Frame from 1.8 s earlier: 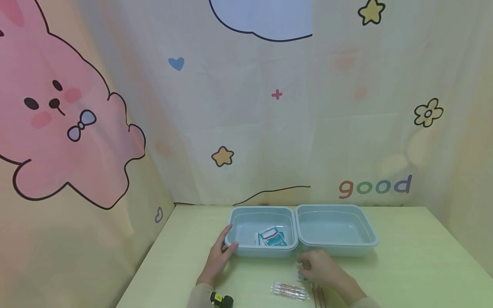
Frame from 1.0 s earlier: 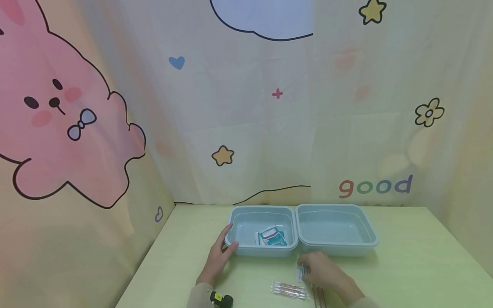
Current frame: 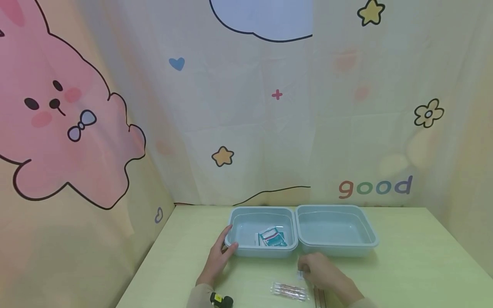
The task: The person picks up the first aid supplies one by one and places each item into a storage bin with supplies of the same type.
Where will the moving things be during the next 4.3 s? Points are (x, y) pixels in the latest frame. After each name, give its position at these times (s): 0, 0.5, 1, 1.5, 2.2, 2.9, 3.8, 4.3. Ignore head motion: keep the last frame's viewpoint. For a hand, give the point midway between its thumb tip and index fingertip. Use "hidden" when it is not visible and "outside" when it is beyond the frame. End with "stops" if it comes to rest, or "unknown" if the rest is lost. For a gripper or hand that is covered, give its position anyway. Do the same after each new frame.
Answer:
small white and teal wipe packet: (301, 273) (300, 271) (300, 270) (299, 268) (296, 265) (296, 263) (290, 253) (288, 250)
right hand: (304, 265) (303, 263) (300, 262) (298, 261) (296, 259) (295, 256) (290, 247) (288, 244)

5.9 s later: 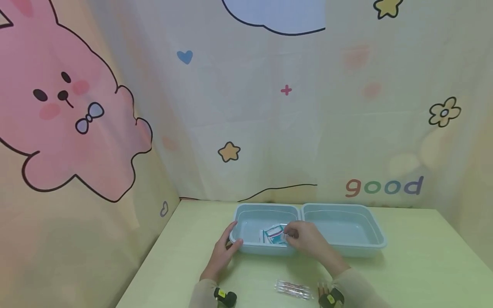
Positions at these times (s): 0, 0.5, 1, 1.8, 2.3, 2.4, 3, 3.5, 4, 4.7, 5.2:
right hand: (286, 232) (286, 231) (288, 231) (297, 232) (306, 225) (307, 224) (323, 219) (356, 210) (368, 209) (370, 214) (366, 217)

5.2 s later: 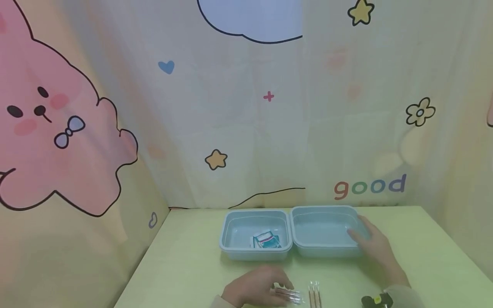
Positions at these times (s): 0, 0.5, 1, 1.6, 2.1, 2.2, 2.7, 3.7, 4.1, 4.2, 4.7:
clear pack of brown cotton swabs: (287, 294) (290, 297) (291, 297) (290, 296) (289, 293) (289, 291) (290, 285) (297, 265) (298, 257) (299, 255) (302, 249)
left hand: (291, 288) (293, 295) (290, 291) (290, 287) (291, 286) (291, 286) (293, 279) (298, 259) (298, 252) (299, 250) (302, 244)

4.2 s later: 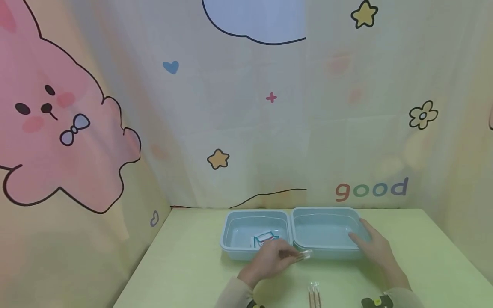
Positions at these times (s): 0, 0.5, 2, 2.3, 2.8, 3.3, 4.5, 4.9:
clear pack of brown cotton swabs: (300, 256) (303, 250) (306, 242) (306, 241) (307, 238) (306, 236) (309, 234) (310, 234)
left hand: (299, 251) (303, 245) (307, 237) (308, 236) (308, 234) (308, 233) (312, 232) (313, 231)

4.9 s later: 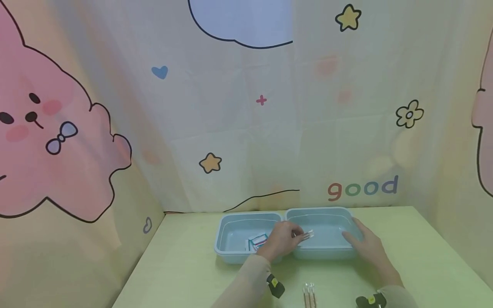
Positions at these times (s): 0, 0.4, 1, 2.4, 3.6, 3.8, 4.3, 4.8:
clear pack of brown cotton swabs: (303, 235) (305, 235) (307, 233) (316, 243) stops
left hand: (306, 232) (308, 232) (310, 229) (311, 227) (314, 227) (314, 228) (314, 231) (316, 239)

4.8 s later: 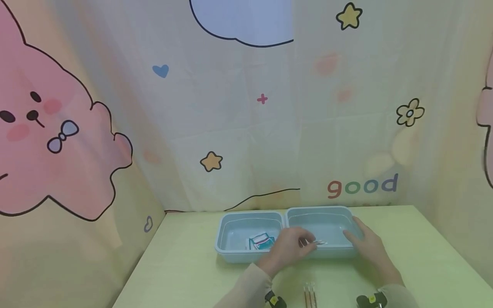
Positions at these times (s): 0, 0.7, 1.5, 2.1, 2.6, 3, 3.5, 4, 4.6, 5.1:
clear pack of three brown cotton swabs: (310, 297) (310, 297) (310, 297) (310, 297) (310, 297) (310, 297) (312, 294) (311, 291) (311, 288) (310, 281)
left hand: (316, 238) (316, 252) (313, 260) (311, 265) (315, 274) (315, 276) (315, 285) (307, 282) (313, 278) (312, 270)

